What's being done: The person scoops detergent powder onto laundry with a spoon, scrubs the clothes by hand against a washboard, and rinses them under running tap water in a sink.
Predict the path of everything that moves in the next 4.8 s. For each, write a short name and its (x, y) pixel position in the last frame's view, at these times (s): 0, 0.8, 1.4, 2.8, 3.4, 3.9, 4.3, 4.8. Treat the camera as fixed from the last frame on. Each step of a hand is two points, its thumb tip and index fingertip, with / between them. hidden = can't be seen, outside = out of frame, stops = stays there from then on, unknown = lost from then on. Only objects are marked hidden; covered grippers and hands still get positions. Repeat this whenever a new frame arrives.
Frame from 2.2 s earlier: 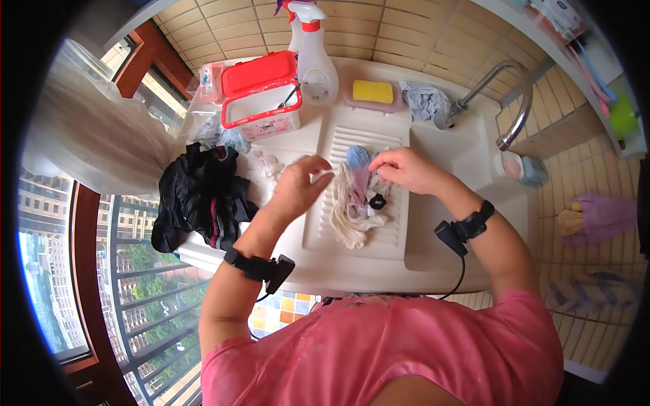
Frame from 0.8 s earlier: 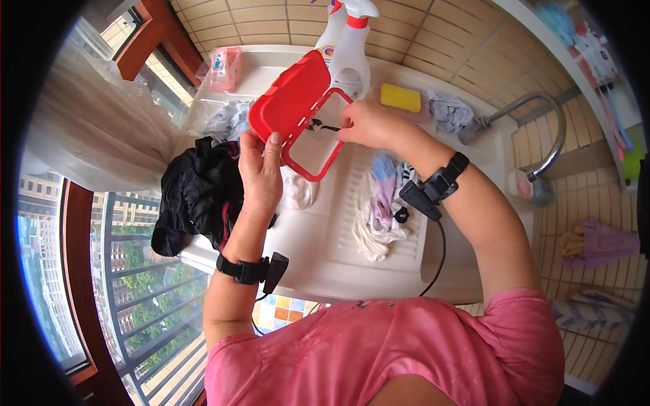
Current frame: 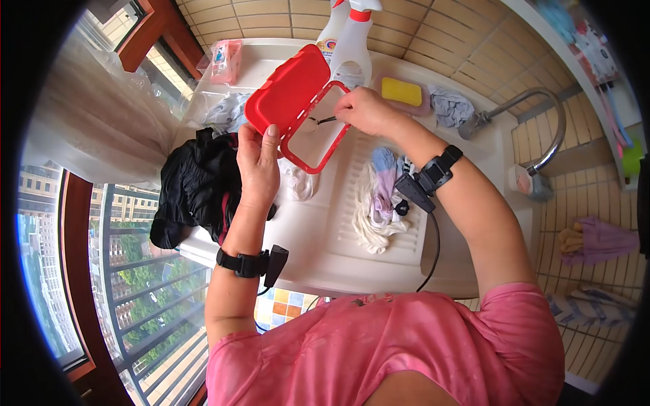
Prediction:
white detergent box with red lid: (305, 120) (299, 119) (291, 120) stops
small metal spoon: (323, 121) (387, 153) (428, 181) (434, 191) (414, 168) (410, 166) (400, 172) (383, 139)
bundle of small light-colored laundry: (381, 200) (381, 200) (381, 200) (378, 211) (368, 210) (374, 212) (374, 210) (375, 206)
left hand: (271, 124)/(269, 125) (259, 126)/(258, 127) (338, 196)/(328, 175) (393, 205)/(384, 188) (370, 191)/(361, 170) (381, 201)/(378, 179) (373, 215)/(368, 195) (385, 241)/(368, 196)
right hand: (338, 115)/(337, 114) (412, 149)/(406, 151) (447, 185)/(442, 184) (454, 197)/(447, 195) (433, 172)/(429, 171) (429, 166)/(425, 163) (420, 173)/(416, 173) (412, 144)/(404, 142)

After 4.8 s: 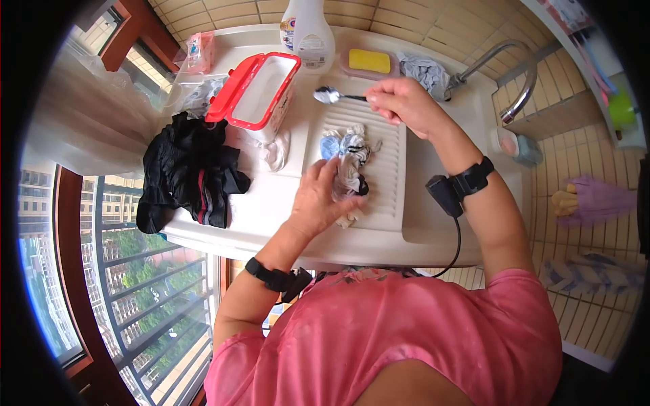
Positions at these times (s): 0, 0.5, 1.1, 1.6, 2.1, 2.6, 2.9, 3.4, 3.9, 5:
white detergent box with red lid: (260, 96) (260, 96) (252, 69) (241, 49) stops
small metal spoon: (339, 96) (272, 88) (263, 68) (263, 68) hidden hidden hidden hidden hidden hidden
bundle of small light-colored laundry: (346, 171) (343, 165) (336, 180) (336, 180) (336, 180) (366, 165) (370, 166) (361, 187) (358, 168) (360, 144)
left hand: (357, 203)/(336, 158) (344, 193)/(338, 159) (203, 74)/(205, 72) (198, 32)/(203, 28) (287, 98)/(284, 93) (374, 158)/(373, 136) (378, 159)/(383, 140) (371, 193)/(362, 179) (369, 163)/(366, 157) (370, 129)/(367, 127)
right hand: (370, 98)/(364, 99) (291, 63)/(299, 66) (279, 56)/(282, 58) (266, 51)/(270, 45) (388, 111)/(379, 117) (438, 175)/(437, 180) (432, 153)/(431, 162) (373, 177)/(377, 179) (373, 156)/(372, 152) (373, 124)/(375, 124)

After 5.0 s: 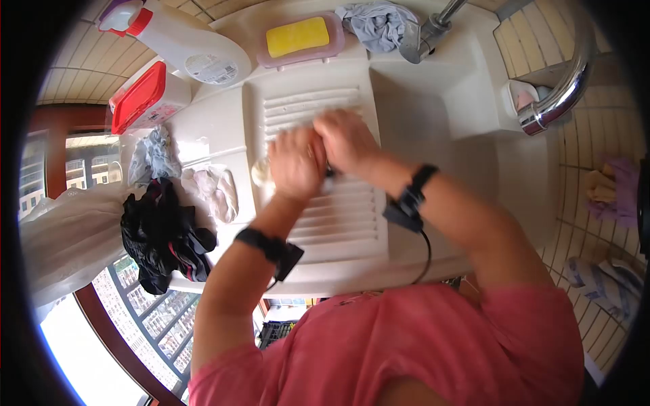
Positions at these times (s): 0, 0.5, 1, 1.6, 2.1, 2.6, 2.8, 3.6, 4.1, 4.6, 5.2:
bundle of small light-colored laundry: (313, 159) (315, 158) (323, 164) (323, 145) (336, 130) (322, 146) (333, 193) (315, 120) (313, 120) (316, 125) (325, 169)
left hand: (317, 140)/(313, 137) (321, 131)/(316, 132) (316, 138)/(313, 120) (315, 111)/(309, 115) (334, 108)/(325, 105) (313, 135)/(309, 125) (326, 185)/(320, 174) (303, 97)/(295, 91) (298, 93)/(294, 91) (304, 103)/(298, 99) (318, 153)/(314, 148)
right hand: (317, 134)/(321, 133) (325, 133)/(326, 130) (325, 142)/(326, 141) (320, 113)/(322, 105) (342, 108)/(345, 106) (312, 128)/(314, 121) (335, 183)/(333, 181) (315, 95)/(315, 92) (310, 92)/(311, 90) (311, 101)/(313, 93) (324, 153)/(322, 141)

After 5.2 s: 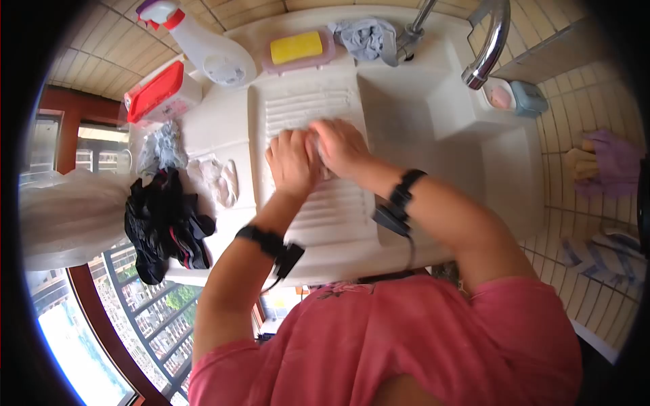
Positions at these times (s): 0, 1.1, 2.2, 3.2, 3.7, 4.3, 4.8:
bundle of small light-colored laundry: (318, 156) (325, 191) (316, 166) (320, 170) (310, 167) (331, 155) (325, 150)
left hand: (312, 140)/(308, 137) (323, 191)/(319, 175) (311, 146)/(307, 146) (317, 157)/(305, 141) (301, 201)/(284, 175) (335, 145)/(320, 139) (331, 136)/(315, 136)
right hand: (317, 139)/(315, 129) (323, 191)/(319, 182) (309, 145)/(306, 138) (321, 148)/(320, 143) (320, 138)/(314, 131) (418, 126)/(414, 132) (381, 111)/(373, 120)

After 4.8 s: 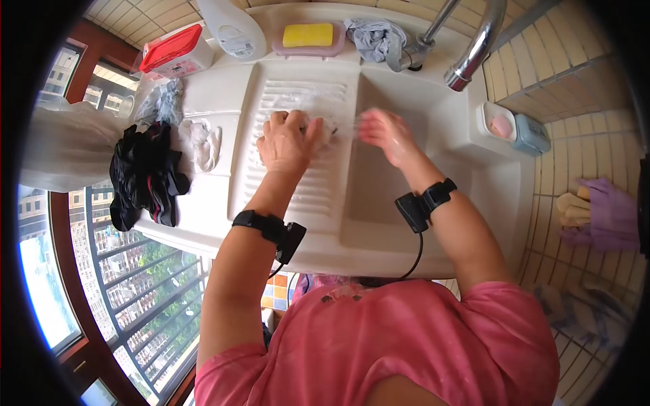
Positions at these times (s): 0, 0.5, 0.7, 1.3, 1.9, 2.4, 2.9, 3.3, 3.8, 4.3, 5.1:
bundle of small light-colored laundry: (308, 136) (300, 133) (294, 172) (297, 174) (299, 126) (301, 120) (297, 126) (293, 160) (293, 146) (292, 151) (302, 178)
thin white string: hidden hidden hidden hidden hidden hidden hidden hidden hidden (283, 104) (291, 118)
left hand: (316, 124)/(302, 121) (311, 124)/(299, 119) (291, 161)/(287, 156) (296, 169)/(295, 164) (294, 104)/(292, 104) (292, 97)/(290, 86) (294, 112)/(292, 108) (292, 146)/(291, 144) (291, 130)/(288, 110) (289, 140)/(285, 126) (282, 210)/(279, 197)
right hand: (373, 111)/(364, 119) (306, 104)/(301, 115) (297, 155)/(296, 151) (297, 167)/(300, 160) (295, 103)/(298, 96) (299, 97)/(301, 90) (298, 104)/(298, 103) (293, 142)/(295, 141) (294, 128)/(296, 125) (296, 135)/(298, 133) (296, 133)/(302, 130)

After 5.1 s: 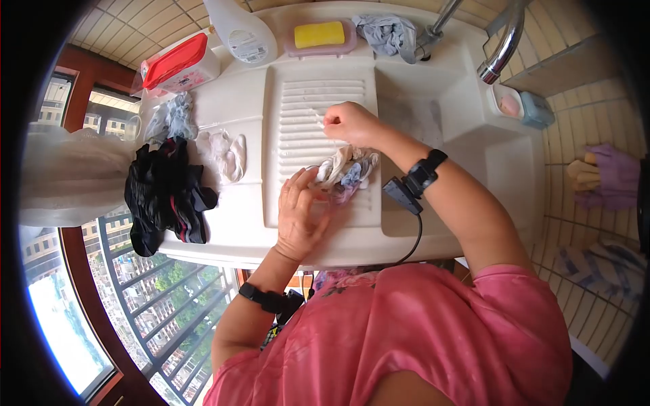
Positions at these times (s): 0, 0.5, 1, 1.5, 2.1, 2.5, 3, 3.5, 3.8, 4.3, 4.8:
bundle of small light-colored laundry: (342, 175) (349, 173) (349, 173) (349, 173) (355, 172) (350, 168) (328, 158) stops
thin white string: (318, 118) (336, 141) (470, 172) (543, 160) (466, 168) (466, 164) (467, 156) (493, 151) (504, 128) (515, 129) (520, 128)
left hand: (326, 209)/(323, 196) (341, 150)/(339, 136) (434, 175)/(426, 179) (430, 173)/(423, 175) (354, 160)/(352, 146) (349, 154)/(346, 140) (440, 153)/(446, 134) (492, 149)/(481, 153) (490, 120)/(479, 122) (502, 138)/(506, 129) (501, 145)/(503, 124)
right hand: (325, 132)/(330, 129) (351, 150)/(348, 147) (492, 178)/(486, 181) (545, 168)/(543, 171) (477, 164)/(475, 163) (459, 170)/(458, 172) (476, 155)/(475, 153) (504, 155)/(501, 153) (522, 137)/(521, 137) (529, 125)/(528, 126) (536, 134)/(532, 139)

